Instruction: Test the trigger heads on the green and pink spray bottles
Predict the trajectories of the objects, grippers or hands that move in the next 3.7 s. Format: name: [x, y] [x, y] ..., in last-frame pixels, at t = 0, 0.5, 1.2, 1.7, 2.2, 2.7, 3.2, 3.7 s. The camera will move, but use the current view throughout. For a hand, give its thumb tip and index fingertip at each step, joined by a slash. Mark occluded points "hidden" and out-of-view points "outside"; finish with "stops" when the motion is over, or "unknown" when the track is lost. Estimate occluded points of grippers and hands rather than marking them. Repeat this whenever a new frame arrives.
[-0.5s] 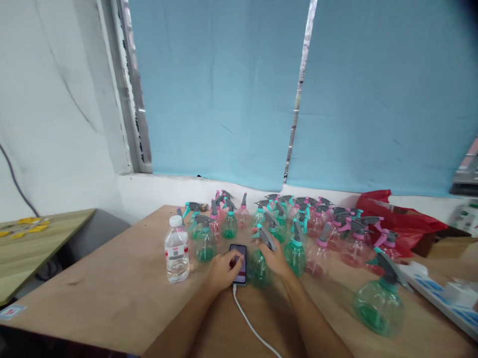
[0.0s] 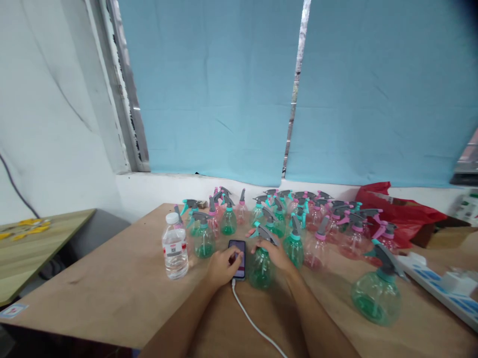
green spray bottle: [261, 262] [259, 264] [260, 264] [261, 265] [262, 265] [265, 262] [257, 255] [259, 247]
left hand: [240, 254]/[240, 259] [241, 255]/[241, 260] [241, 254]/[241, 260] [241, 255]/[241, 261] [241, 255]/[241, 260] [242, 255]/[241, 260] [241, 255]/[241, 260] [252, 271]/[247, 239]
right hand: [258, 242]/[250, 234] [254, 245]/[248, 240] [256, 246]/[250, 240] [254, 248]/[247, 240] [259, 248]/[256, 248] [266, 243]/[261, 240] [252, 243]/[253, 229] [264, 243]/[259, 236]

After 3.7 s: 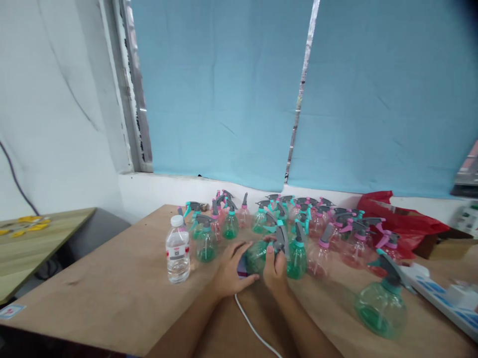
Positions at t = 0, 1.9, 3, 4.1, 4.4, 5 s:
green spray bottle: [263, 253] [253, 223] stops
green spray bottle: [230, 223] [230, 223] [249, 220] [268, 262] [264, 265] [264, 267]
right hand: [269, 248]/[263, 241] [274, 241]/[269, 230] [268, 240]/[267, 228] [259, 245]/[251, 236] [255, 248]/[248, 245] [257, 251]/[248, 246]

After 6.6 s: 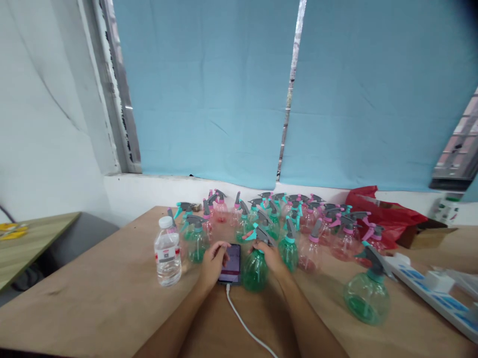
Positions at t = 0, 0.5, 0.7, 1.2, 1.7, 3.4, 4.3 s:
green spray bottle: [255, 264] [252, 268] [253, 269] [253, 268] [250, 260] [233, 221] [231, 224]
left hand: [226, 244]/[230, 248] [227, 244]/[230, 249] [227, 244]/[230, 249] [238, 256]/[239, 259] [256, 285]/[250, 246] [235, 227]/[231, 211] [225, 209]/[220, 208]
right hand: [255, 244]/[250, 240] [249, 251]/[239, 238] [249, 250]/[242, 246] [247, 245]/[245, 238] [254, 240]/[254, 231] [254, 244]/[250, 234] [261, 243]/[252, 240]

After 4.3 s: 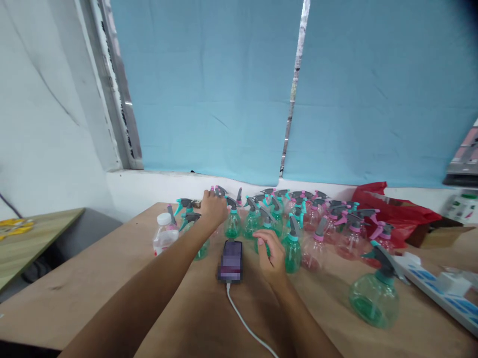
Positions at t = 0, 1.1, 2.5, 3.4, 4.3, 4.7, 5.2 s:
pink spray bottle: [214, 223] [259, 243] [252, 261] stops
left hand: [226, 206]/[221, 204] [271, 245]/[273, 224] [230, 237]/[232, 237] [224, 238]/[227, 239] stops
right hand: [262, 242]/[253, 238] [259, 242]/[264, 223] [248, 245]/[244, 243] [248, 245]/[245, 244] [249, 246]/[244, 245] [249, 247]/[248, 249] [249, 247]/[247, 249]

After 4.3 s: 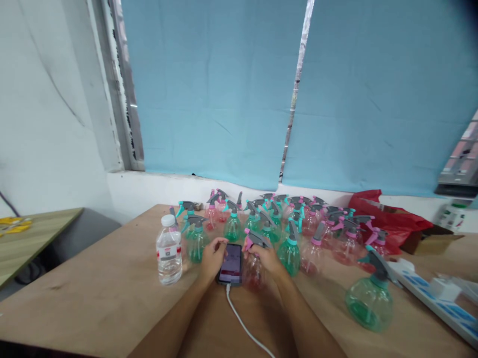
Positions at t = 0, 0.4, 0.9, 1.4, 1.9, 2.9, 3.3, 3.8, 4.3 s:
pink spray bottle: [254, 265] [254, 265] [254, 265] [254, 265] [257, 259] [221, 213] [219, 214] [213, 223] [213, 223]
left hand: [226, 241]/[228, 243] [227, 241]/[229, 244] [228, 241]/[229, 244] [228, 242]/[230, 245] [233, 247]/[236, 249] [229, 209]/[225, 200] [228, 210]/[218, 191] [219, 213]/[224, 201] [222, 215]/[220, 206]
right hand: [250, 249]/[245, 248] [250, 249]/[249, 252] [250, 249]/[248, 252] [250, 250]/[247, 251] [251, 242]/[252, 235] [251, 242]/[264, 221] [253, 241]/[265, 222] [253, 241]/[264, 223] [252, 241]/[262, 224]

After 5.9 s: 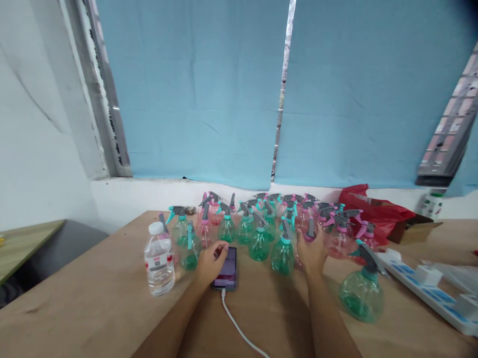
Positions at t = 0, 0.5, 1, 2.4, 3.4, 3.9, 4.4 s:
pink spray bottle: [307, 249] [317, 259] [257, 269] [251, 265] stops
right hand: [300, 231]/[317, 223] [313, 236]/[320, 231] [247, 247]/[239, 240] [242, 247]/[239, 245] [242, 245]/[238, 240] [242, 246]/[243, 250] [243, 245]/[240, 243]

